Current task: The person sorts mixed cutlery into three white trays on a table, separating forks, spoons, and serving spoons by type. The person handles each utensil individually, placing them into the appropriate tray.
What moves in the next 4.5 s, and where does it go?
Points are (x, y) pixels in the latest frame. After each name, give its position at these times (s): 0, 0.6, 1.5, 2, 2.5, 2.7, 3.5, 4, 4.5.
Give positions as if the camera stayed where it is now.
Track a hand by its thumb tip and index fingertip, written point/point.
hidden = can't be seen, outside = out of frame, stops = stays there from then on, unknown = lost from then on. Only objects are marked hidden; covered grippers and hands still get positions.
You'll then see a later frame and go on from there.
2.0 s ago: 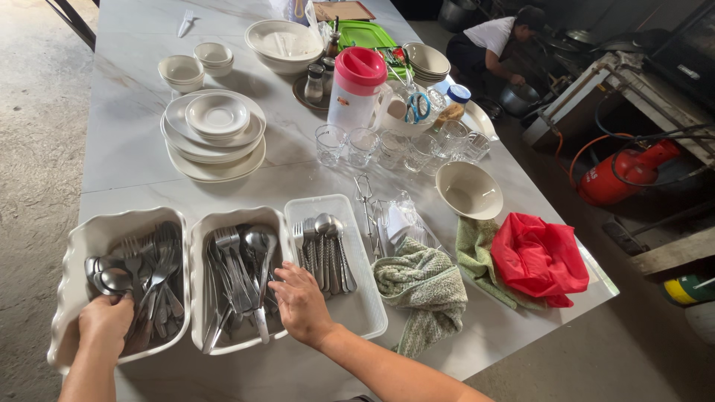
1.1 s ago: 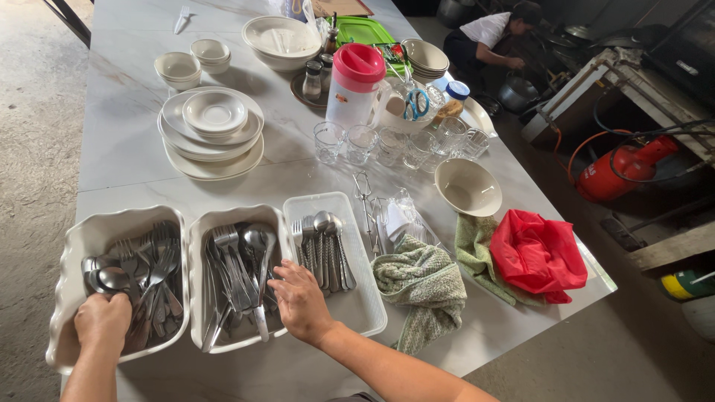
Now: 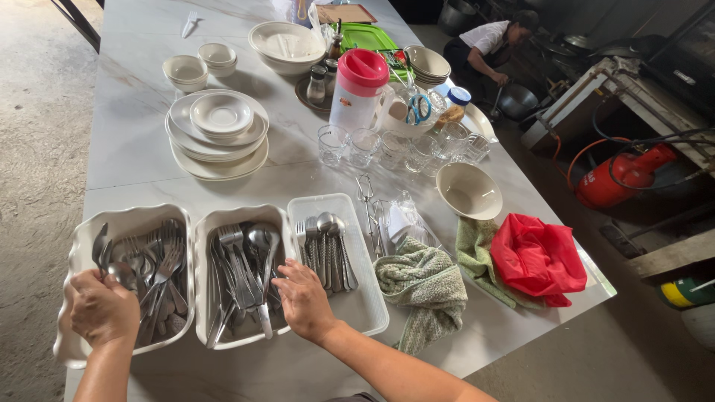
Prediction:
bunch of steel spoons: (109, 266) (113, 264) (251, 261) (258, 271) (247, 281) (249, 282) (239, 278) (231, 267) hidden
steel spoon with patterned handle: hidden hidden hidden (269, 278) (335, 230) (326, 230) (318, 239) (318, 239) hidden
small steel spoon: hidden hidden hidden hidden hidden hidden hidden (249, 263) (330, 244)
left hand: (110, 278)/(97, 283) (108, 279)/(100, 283) (253, 271)/(245, 259) (266, 278)/(259, 266) (256, 288)/(257, 288) (255, 290)/(258, 291) (241, 284)/(246, 287) (245, 274)/(253, 274) (275, 298)/(263, 282)
right hand: (282, 292)/(275, 282) (283, 291)/(275, 282) (277, 287)/(272, 278) (283, 290)/(276, 289) (340, 244)/(335, 232) (332, 244)/(327, 233) (266, 265)/(260, 248) (269, 306)/(262, 287) (329, 257)/(325, 255)

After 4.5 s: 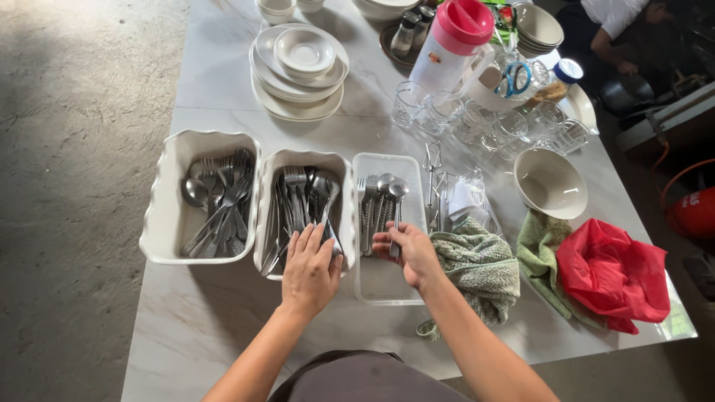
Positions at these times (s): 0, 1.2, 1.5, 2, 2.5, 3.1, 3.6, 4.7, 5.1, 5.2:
bunch of steel forks: hidden (220, 189) (229, 196) (185, 180) (316, 245) (336, 247) (302, 219) (297, 214) (298, 208) (298, 208)
left hand: (338, 256)/(329, 238) (238, 212)/(214, 200) (230, 208)/(223, 208) (194, 183)/(200, 192) (328, 233)/(335, 240) (331, 256)/(338, 268) (298, 212)/(307, 226) (319, 258)/(312, 257) (277, 221)/(278, 222) (275, 217)/(276, 218)
right hand: (392, 227)/(388, 224) (315, 255)/(317, 241) (316, 256)/(318, 242) (318, 258)/(319, 245) (353, 218)/(340, 212) (370, 205)/(366, 201) (324, 261)/(323, 248) stops

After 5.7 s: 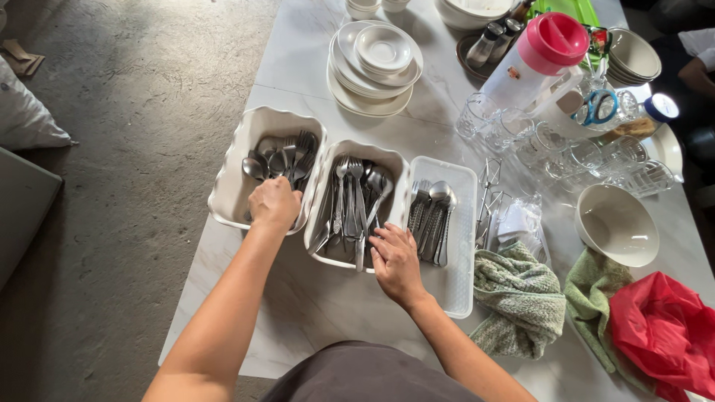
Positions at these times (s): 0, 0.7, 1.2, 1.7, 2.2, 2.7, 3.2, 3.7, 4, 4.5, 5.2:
steel fork: (289, 168) (287, 157) (330, 189) (338, 196) (338, 196) (338, 196) (338, 196) (338, 196) (338, 196) hidden hidden
steel dinner fork: hidden hidden hidden hidden hidden (293, 174) (292, 174) (287, 164) (311, 182) (365, 204) (366, 189)
left hand: (300, 191)/(286, 193) (287, 185)/(284, 188) (329, 209)/(322, 212) (286, 191)/(275, 185) (291, 198)/(280, 193) (294, 203)/(284, 197) (289, 198)/(282, 201) (280, 185)/(276, 194) (313, 193)/(314, 201) (360, 197)/(360, 215) (290, 182)/(287, 184)

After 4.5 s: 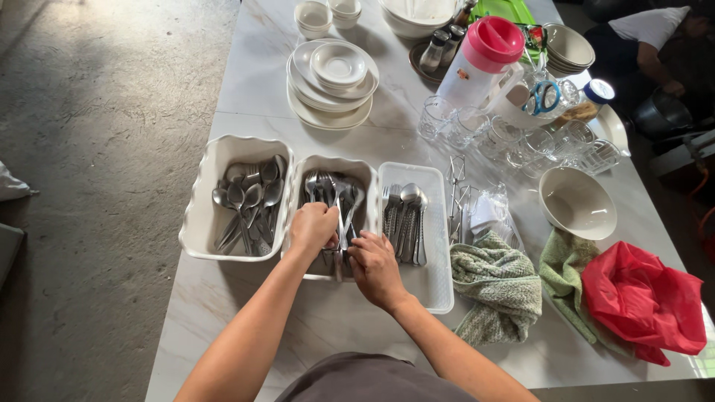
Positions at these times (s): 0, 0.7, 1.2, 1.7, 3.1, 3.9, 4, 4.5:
steel dinner fork: (338, 214) (338, 200) (338, 200) (338, 200) (338, 200) hidden hidden hidden
steel fork: hidden hidden hidden (249, 203) (277, 190) (341, 203) stops
left hand: (333, 208)/(334, 226) (262, 202)/(259, 204) (262, 225)/(254, 226) (260, 227)/(252, 228) (280, 212)/(276, 216) (270, 206)/(267, 210) (249, 213)/(243, 213) (236, 218)/(236, 214)

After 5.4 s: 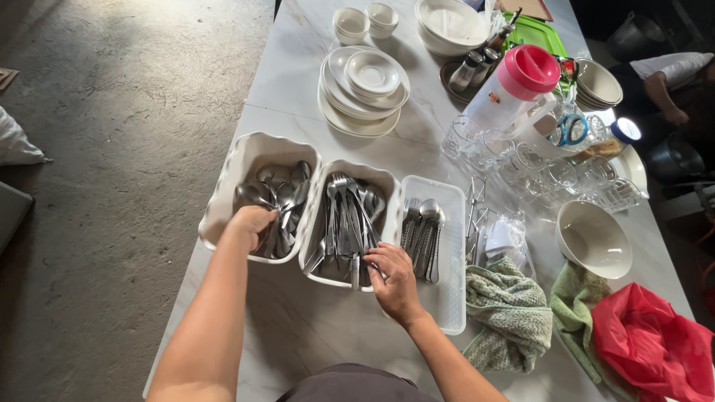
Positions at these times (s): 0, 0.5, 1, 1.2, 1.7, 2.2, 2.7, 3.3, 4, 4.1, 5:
large steel serving spoon: (255, 201) (285, 189) (283, 187) (274, 170) (339, 196) (285, 198) (294, 186) stops
long steel fork: hidden hidden hidden hidden hidden hidden (256, 187) (260, 191) (286, 196) (320, 192) (361, 206)
left hand: (276, 211)/(277, 218) (277, 213)/(276, 211) (262, 211)/(258, 210) (259, 202)/(256, 203) (333, 222)/(332, 226) (276, 229)/(268, 229) (246, 220)/(236, 210) (256, 210)/(251, 211) (286, 185)/(287, 182) (321, 207)/(319, 192) (279, 232)/(270, 230)

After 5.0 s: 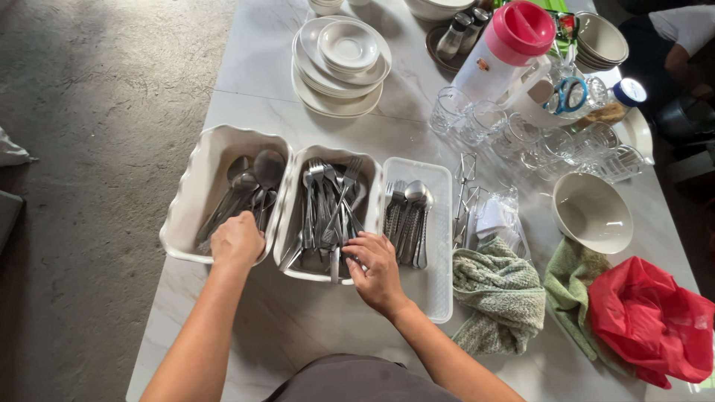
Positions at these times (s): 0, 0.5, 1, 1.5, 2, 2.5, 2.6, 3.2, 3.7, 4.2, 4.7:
steel tablespoon: (244, 195) (253, 196) (232, 191) (280, 166) (361, 207) (344, 206) (343, 204) (347, 210) hidden hidden hidden
left hand: (256, 231)/(247, 229) (249, 232)/(248, 226) (246, 231)/(236, 225) (277, 204)/(282, 209) (357, 227)/(348, 233) (340, 231)/(329, 232) (336, 232)/(326, 232) (319, 216)/(319, 218) (361, 240)/(367, 216) (358, 220)/(350, 188) (244, 218)/(233, 213)
right hand: (350, 261)/(347, 253) (354, 265)/(350, 256) (390, 288)/(391, 274) (389, 292)/(391, 277) stops

